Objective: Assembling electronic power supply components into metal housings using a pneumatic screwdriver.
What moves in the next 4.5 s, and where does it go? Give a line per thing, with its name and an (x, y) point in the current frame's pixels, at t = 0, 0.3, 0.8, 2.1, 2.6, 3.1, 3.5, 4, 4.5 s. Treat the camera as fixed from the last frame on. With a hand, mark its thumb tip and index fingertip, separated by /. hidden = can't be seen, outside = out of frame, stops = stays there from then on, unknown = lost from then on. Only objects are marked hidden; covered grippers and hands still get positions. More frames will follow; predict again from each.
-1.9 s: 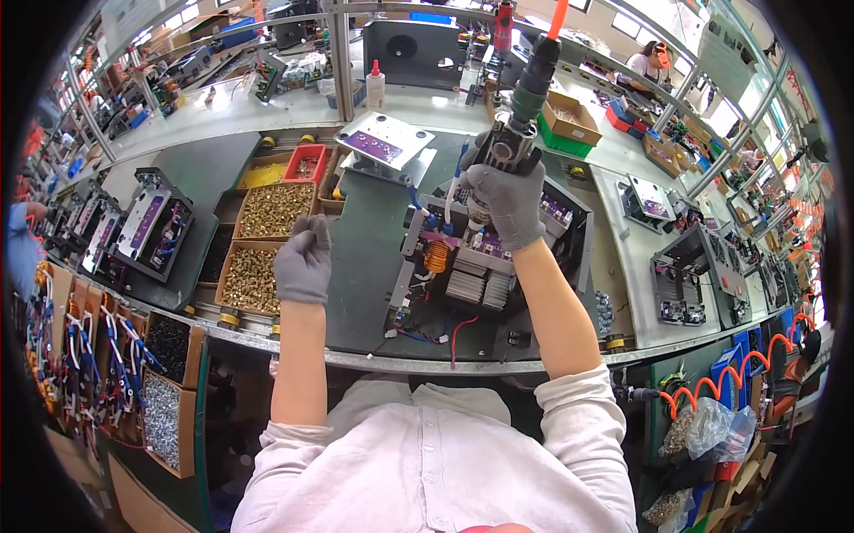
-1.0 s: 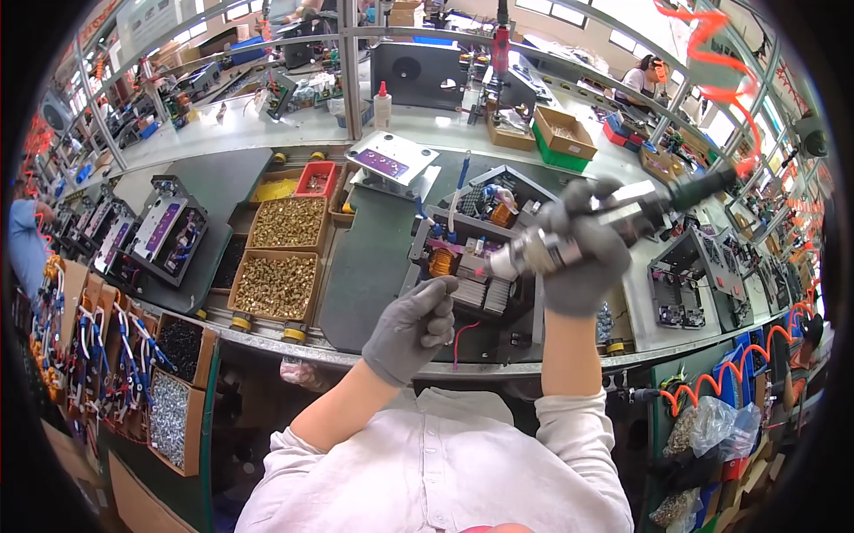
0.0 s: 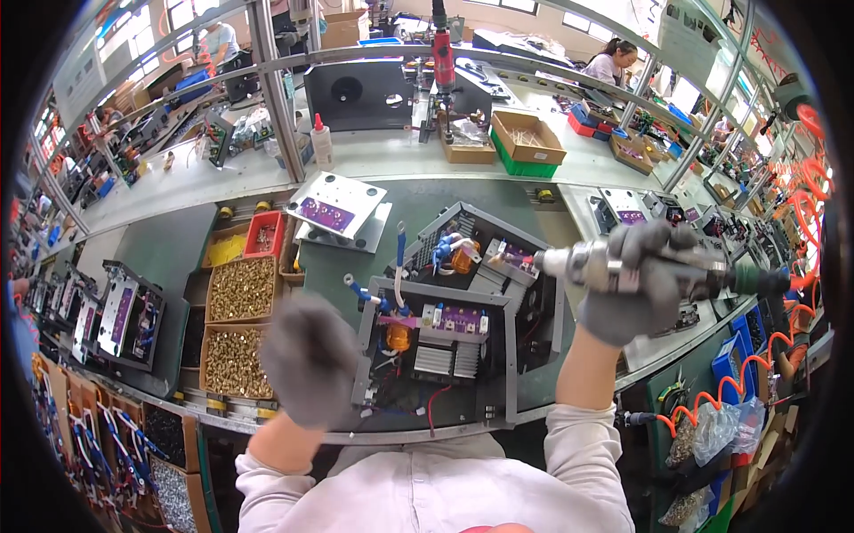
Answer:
pneumatic screwdriver: (654, 270) (620, 173) (578, 128) (515, 103) (510, 101) (507, 143) (631, 355) (627, 414) (591, 438)
black metal power supply housing: (435, 357) (435, 357) (435, 357) (435, 357) (435, 357) (435, 357) (435, 357) (435, 357) (406, 357)
black metal power supply housing: (491, 266) (491, 266) (487, 255) (487, 255) (487, 258) (468, 253) stops
small brass screw: (515, 260) (501, 218) (499, 213) hidden hidden hidden hidden hidden hidden
left hand: (302, 312)/(340, 300) (411, 233)/(409, 179) (462, 231)/(486, 204) (484, 237)/(485, 200) (482, 236)/(483, 202) (458, 201)/(456, 199) (340, 229)/(343, 221) (322, 378)/(313, 350) (492, 418)/(464, 375)
right hand: (651, 272)/(682, 226) (616, 188)/(628, 151) (571, 167)/(578, 142) (506, 167)/(511, 147) (504, 169)/(507, 144) (516, 158)/(513, 147) (617, 300)/(618, 266) (619, 389)/(633, 376) (569, 431)/(581, 422)

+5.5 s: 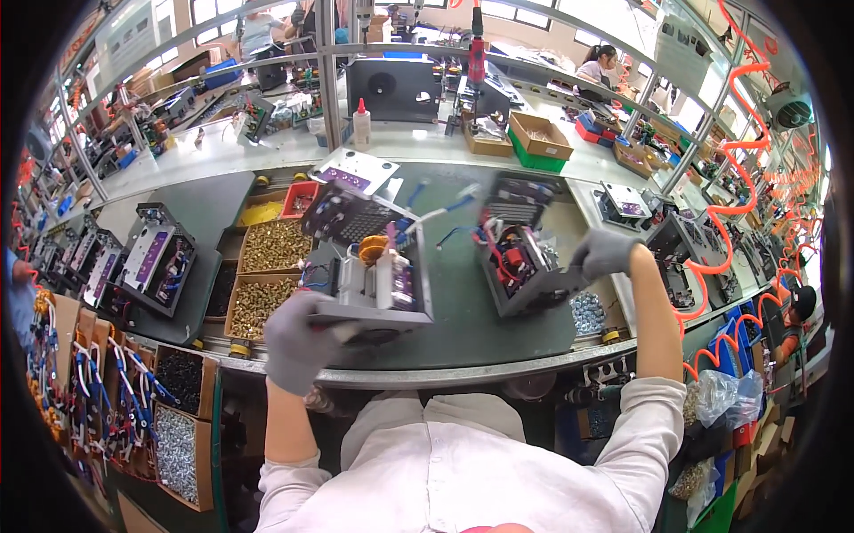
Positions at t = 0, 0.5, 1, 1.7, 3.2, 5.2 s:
black metal power supply housing: (367, 266) (442, 270) (439, 266) (411, 278) (404, 281) (408, 270)
black metal power supply housing: (526, 247) (543, 247) (543, 247) (556, 252) stops
silver plate with purple circuit board: (354, 172) (354, 172) (354, 172) (354, 172) (354, 172) (408, 234)
left hand: (355, 326)/(335, 307) (444, 269)/(444, 250) (386, 282)/(377, 261) (375, 344)/(364, 312) (404, 355)/(373, 333) (338, 253)/(342, 210)
right hand: (581, 279)/(573, 272) (493, 246)/(520, 210) (474, 254)/(491, 234) (495, 243)/(507, 232) (488, 277)/(495, 270) (478, 161)/(474, 180)

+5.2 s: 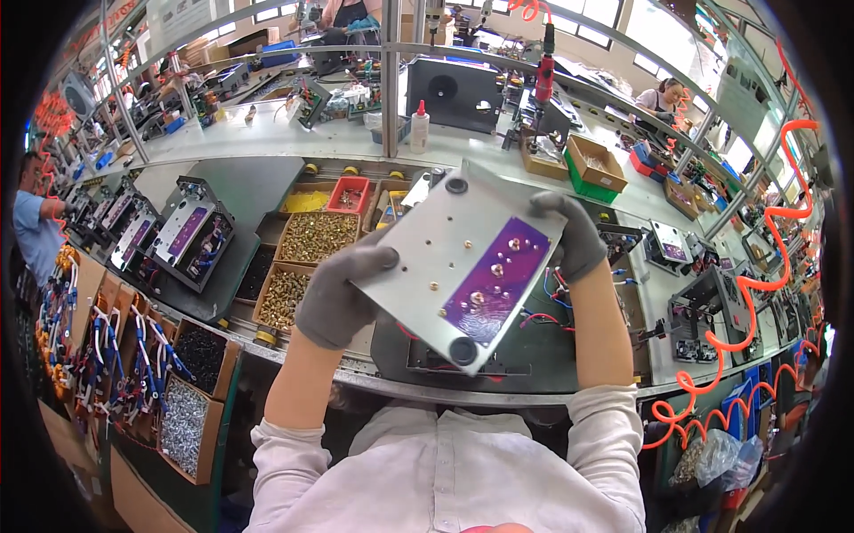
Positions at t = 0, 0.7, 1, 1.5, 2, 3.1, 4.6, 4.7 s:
black metal power supply housing: (617, 273) (617, 273) (617, 273) (617, 273) (617, 273) hidden (588, 291) (588, 289)
silver plate with purple circuit board: (460, 264) (470, 297) (455, 305) (444, 296) stops
silver plate with purple circuit board: (422, 191) (422, 191) (422, 191) (422, 191) (445, 203) (606, 294) (581, 293) (580, 292)
left hand: (386, 274)/(394, 226) (406, 279)/(432, 286) (421, 316)/(422, 283) (395, 293)/(391, 273) (419, 218)/(424, 207) (563, 348)/(574, 335) (564, 302)/(553, 290) (565, 309)/(558, 291)
right hand: (538, 190)/(531, 210) (510, 278)/(492, 276) (491, 306)/(487, 278) (507, 309)/(508, 287) (609, 355)/(613, 342) (699, 335)/(680, 299) (625, 304)/(617, 295) (630, 314)/(621, 306)

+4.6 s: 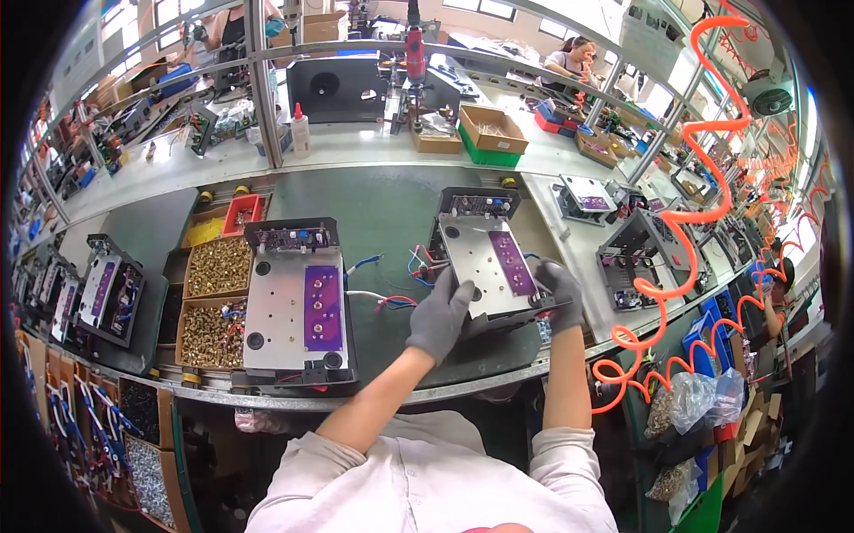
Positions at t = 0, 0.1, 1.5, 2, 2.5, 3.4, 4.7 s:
pneumatic screwdriver: (566, 401) (566, 401) (566, 401) (566, 401) (566, 401) (566, 401) (548, 340)
black metal power supply housing: (296, 309) (296, 309) (296, 309) (301, 310) (297, 312) (340, 305) (335, 308)
black metal power supply housing: (490, 264) (488, 263) (450, 268) stops
silver plate with purple circuit board: (295, 310) (295, 310) (295, 310) (300, 312) (296, 312) (336, 308) (327, 312)
silver plate with purple circuit board: (490, 266) (488, 265) (464, 269) stops
left hand: (467, 281)/(456, 269) (467, 289)/(459, 269) (206, 381)/(215, 369) (264, 348)/(275, 325) (258, 345)/(258, 321) (304, 342)/(303, 316) (156, 415)/(142, 398)
right hand: (544, 268)/(534, 260) (551, 277)/(541, 270) (438, 374)/(443, 345) (363, 331)/(356, 310) (359, 330)/(355, 309) (426, 331)/(423, 311) (539, 336)/(546, 318)

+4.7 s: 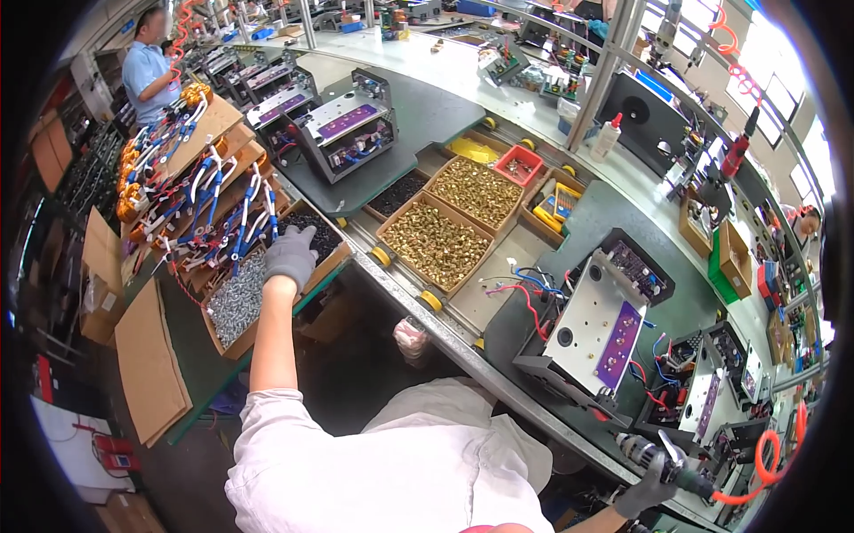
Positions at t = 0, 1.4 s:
pneumatic screwdriver: (664, 465) (696, 446)
left hand: (312, 253)/(309, 229) (507, 294)/(531, 302)
right hand: (662, 457)/(675, 449) (700, 457)/(749, 437)

